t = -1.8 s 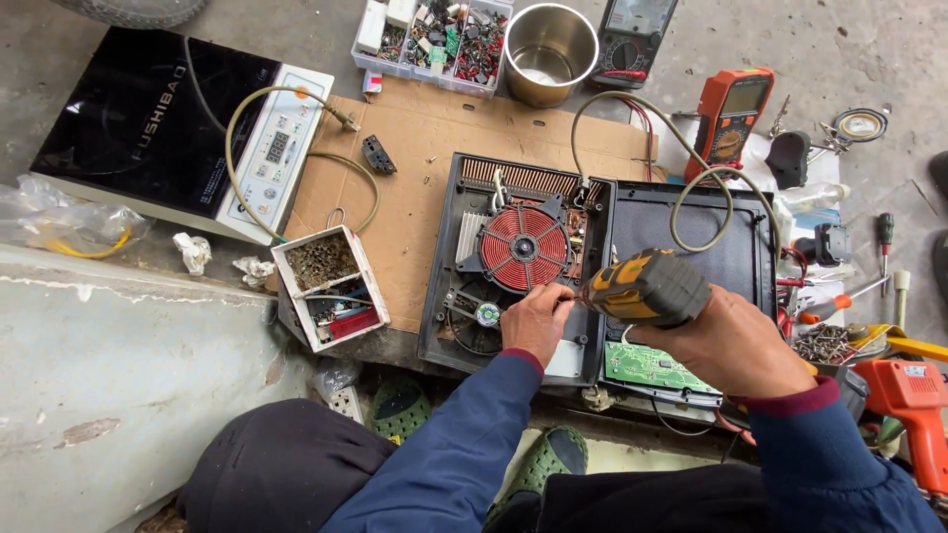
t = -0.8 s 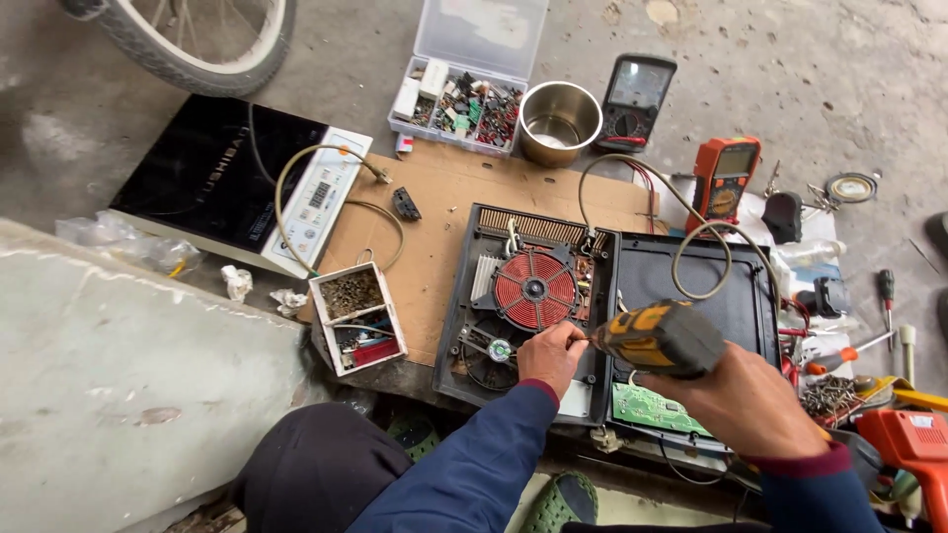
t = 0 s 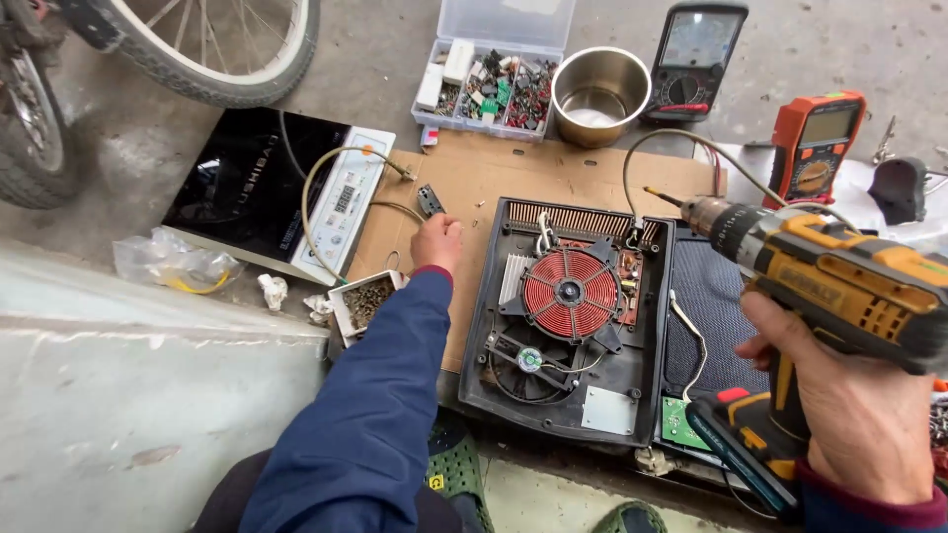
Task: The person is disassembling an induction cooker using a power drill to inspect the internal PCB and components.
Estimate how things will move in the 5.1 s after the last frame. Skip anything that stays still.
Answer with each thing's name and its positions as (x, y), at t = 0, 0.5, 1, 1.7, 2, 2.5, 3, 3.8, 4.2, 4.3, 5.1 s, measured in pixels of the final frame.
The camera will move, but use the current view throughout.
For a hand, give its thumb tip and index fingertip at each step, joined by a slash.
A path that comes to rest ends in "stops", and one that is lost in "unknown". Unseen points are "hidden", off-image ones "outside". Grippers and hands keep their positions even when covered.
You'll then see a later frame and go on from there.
yellow and black cordless drill: (822, 303) (837, 283) (879, 307) (874, 296) (854, 292) (837, 292) (853, 299) (869, 288) (871, 291) stops
round copper induction coil: (569, 292) (569, 292) (563, 278) (570, 204) (570, 189) (597, 243) (531, 275) (516, 264) stops
left hand: (456, 225)/(456, 226) (523, 270)/(516, 248) (559, 332)/(566, 278) (529, 199)/(532, 187) (546, 173)/(552, 165) (567, 251)/(579, 241) (514, 310)/(520, 304) (560, 278)/(554, 276) (557, 277)/(552, 276) (554, 276)/(550, 275) (556, 276)/(552, 266)
right hand: (757, 304)/(796, 268) (789, 280)/(818, 258) (822, 296)/(848, 274) (813, 287)/(836, 270) (803, 288)/(825, 274) (783, 293)/(804, 272) (804, 297)/(822, 279) (815, 289)/(827, 270) (824, 293)/(838, 271) stops

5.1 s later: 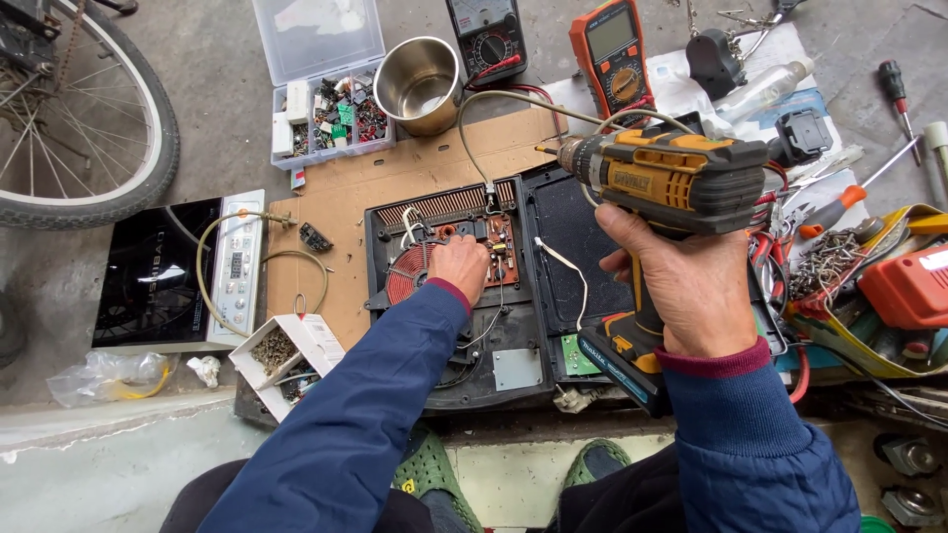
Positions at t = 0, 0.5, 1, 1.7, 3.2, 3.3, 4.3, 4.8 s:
yellow and black cordless drill: (659, 192) (655, 194) (646, 188) (642, 209) (623, 209) (628, 210) (633, 215) (613, 211)
round copper induction coil: (412, 272) (442, 284) (436, 275) (371, 216) (364, 205) stops
left hand: (477, 268)/(469, 260) (449, 350)/(435, 260) (441, 321)/(443, 283) (323, 204)/(328, 194) (369, 255)/(358, 239) (386, 288)/(371, 270) (397, 321)/(363, 313) (398, 322)/(365, 314)
right hand: (608, 221)/(629, 191) (606, 219)/(622, 192) (595, 215)/(616, 196) (599, 231)/(619, 202) (594, 224)/(604, 205) (591, 226)/(603, 204) (589, 231)/(610, 204) (578, 237)/(598, 207)

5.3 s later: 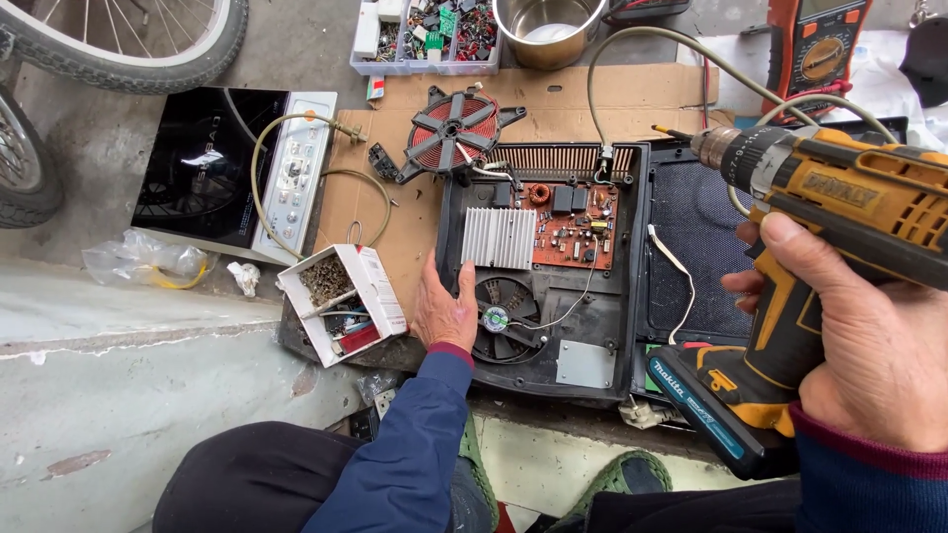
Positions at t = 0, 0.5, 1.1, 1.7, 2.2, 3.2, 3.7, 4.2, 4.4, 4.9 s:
yellow and black cordless drill: (837, 210) (845, 214) (852, 206) (882, 219) (868, 212) (903, 219) (895, 215) (906, 215) (905, 226) (869, 218)
thin white fan wire: (570, 311) (570, 311) (570, 311) (570, 311) hidden hidden hidden (618, 289) (634, 330) (634, 330)
left hand: (468, 268)/(432, 252) (514, 276)/(503, 250) (469, 284)/(467, 257) (566, 276)/(568, 264) (605, 242)/(593, 247) (584, 237)/(579, 240) (585, 237)/(581, 236) (606, 327)/(606, 300) (610, 377)/(610, 335) (622, 396)/(619, 344)
right hand: (776, 234)/(799, 203) (794, 231)/(806, 208) (799, 227)/(817, 198) (807, 237)/(825, 212) (802, 231)/(819, 203) (824, 239)/(838, 209) (818, 240)/(832, 211) (833, 239)/(848, 209) (828, 243)/(844, 213) (797, 232)/(817, 207)

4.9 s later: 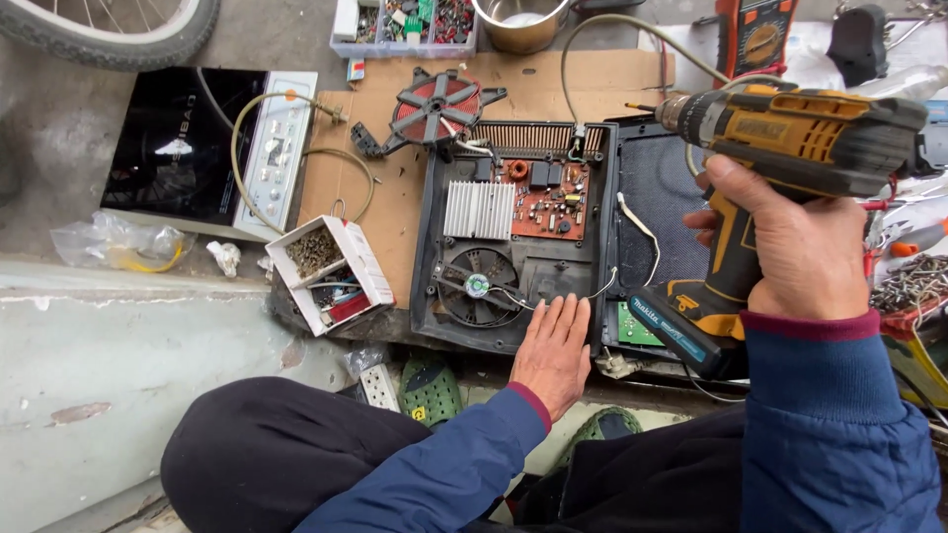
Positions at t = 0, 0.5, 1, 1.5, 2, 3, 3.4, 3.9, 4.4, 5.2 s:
yellow and black cordless drill: (778, 155) (757, 157) (759, 154) (755, 151) (761, 151) (711, 152) (686, 153) (671, 159) (660, 162) (654, 163)
left hand: (586, 349)/(582, 302) (586, 351)/(587, 302) (585, 351)/(588, 303) (584, 350)/(588, 302) (587, 348)/(590, 300) (526, 262)/(517, 229) (460, 236)/(433, 218) stops
right hand: (724, 170)/(740, 152) (706, 175)/(729, 150) (706, 175)/(727, 154) (705, 174)/(724, 154) (707, 172)/(725, 154) (667, 185)/(678, 163) (647, 188)/(657, 174) (639, 193)/(649, 179) (628, 199)/(638, 181) (623, 201)/(632, 181)

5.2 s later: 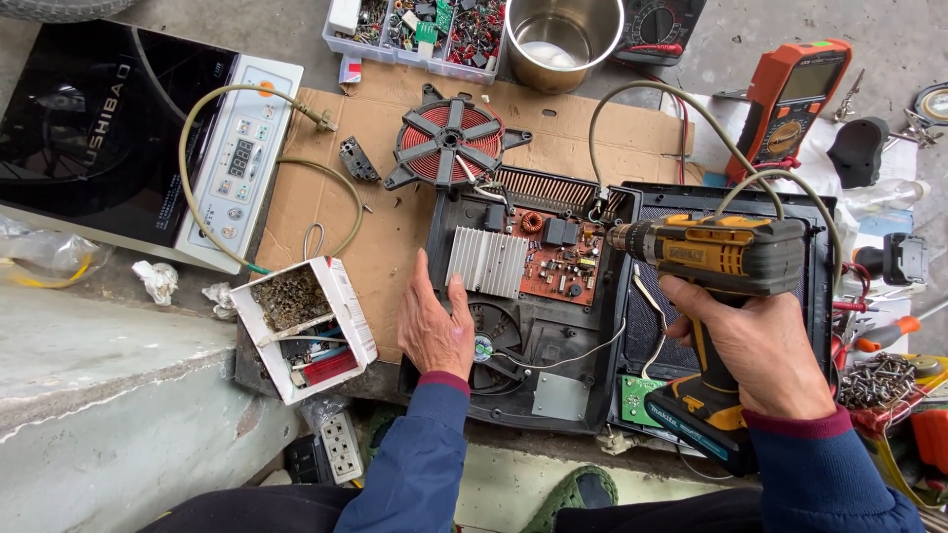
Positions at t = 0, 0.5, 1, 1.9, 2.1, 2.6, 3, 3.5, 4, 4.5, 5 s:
yellow and black cordless drill: (711, 259) (713, 260) (741, 260) (726, 261) (727, 260) (726, 265) (722, 266) (725, 266) (728, 263) (726, 262) (741, 267)
left hand: (456, 281)/(419, 254) (456, 280)/(419, 254) (456, 280)/(419, 253) (456, 280)/(418, 253) (456, 280)/(419, 254) (457, 283)/(420, 256) (457, 283)/(420, 256) (458, 283)/(419, 256) (471, 258)/(458, 251) (458, 229)/(454, 220) (456, 238)/(455, 214)
right hand: (672, 293)/(676, 268) (675, 295)/(679, 269) (697, 292)/(705, 267) (687, 295)/(687, 272) (688, 296)/(687, 275) (688, 297)/(693, 278) (685, 299)/(690, 279) (685, 300)/(689, 277) (687, 298)/(689, 275) (685, 295)/(688, 273) (694, 298)/(703, 270)

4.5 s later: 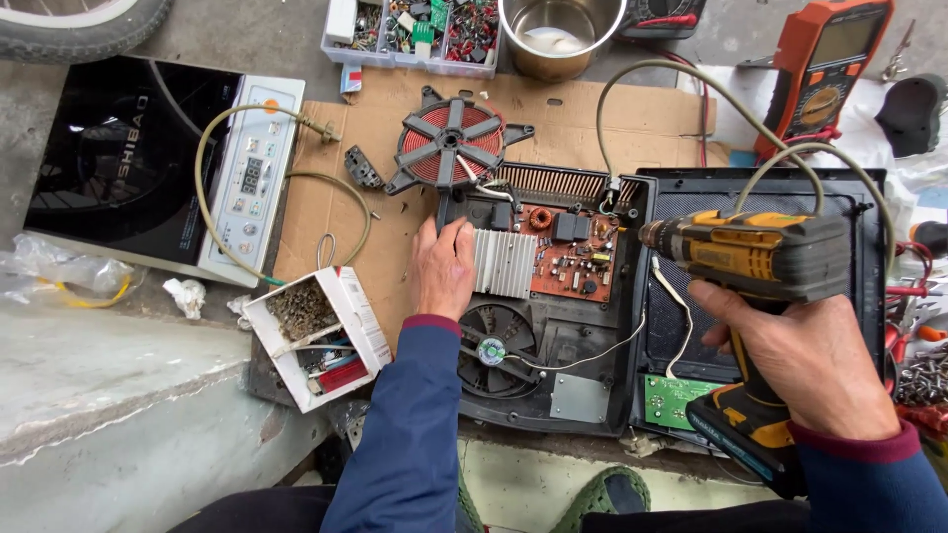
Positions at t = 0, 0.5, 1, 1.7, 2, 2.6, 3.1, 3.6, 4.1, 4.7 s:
yellow and black cordless drill: (748, 259) (763, 266) (681, 306) (602, 332) (563, 332) (552, 335) (501, 286) (509, 271) (494, 286) (498, 293)
left hand: (467, 231)/(464, 222) (465, 240)/(464, 216) (480, 304)/(450, 254) (485, 300)/(454, 267) (483, 302)/(452, 268) (485, 303)/(454, 270) (489, 297)/(456, 262) (487, 300)/(470, 277) (487, 299)/(473, 282) (486, 293)/(477, 287)
right hand: (702, 296)/(706, 271) (710, 301)/(722, 269) (636, 362)/(631, 313) (569, 389)/(571, 348) (535, 394)/(542, 342) (522, 404)/(536, 340) (480, 359)/(522, 301) (501, 332)/(520, 287) (494, 348)/(513, 271) (501, 352)/(526, 298)

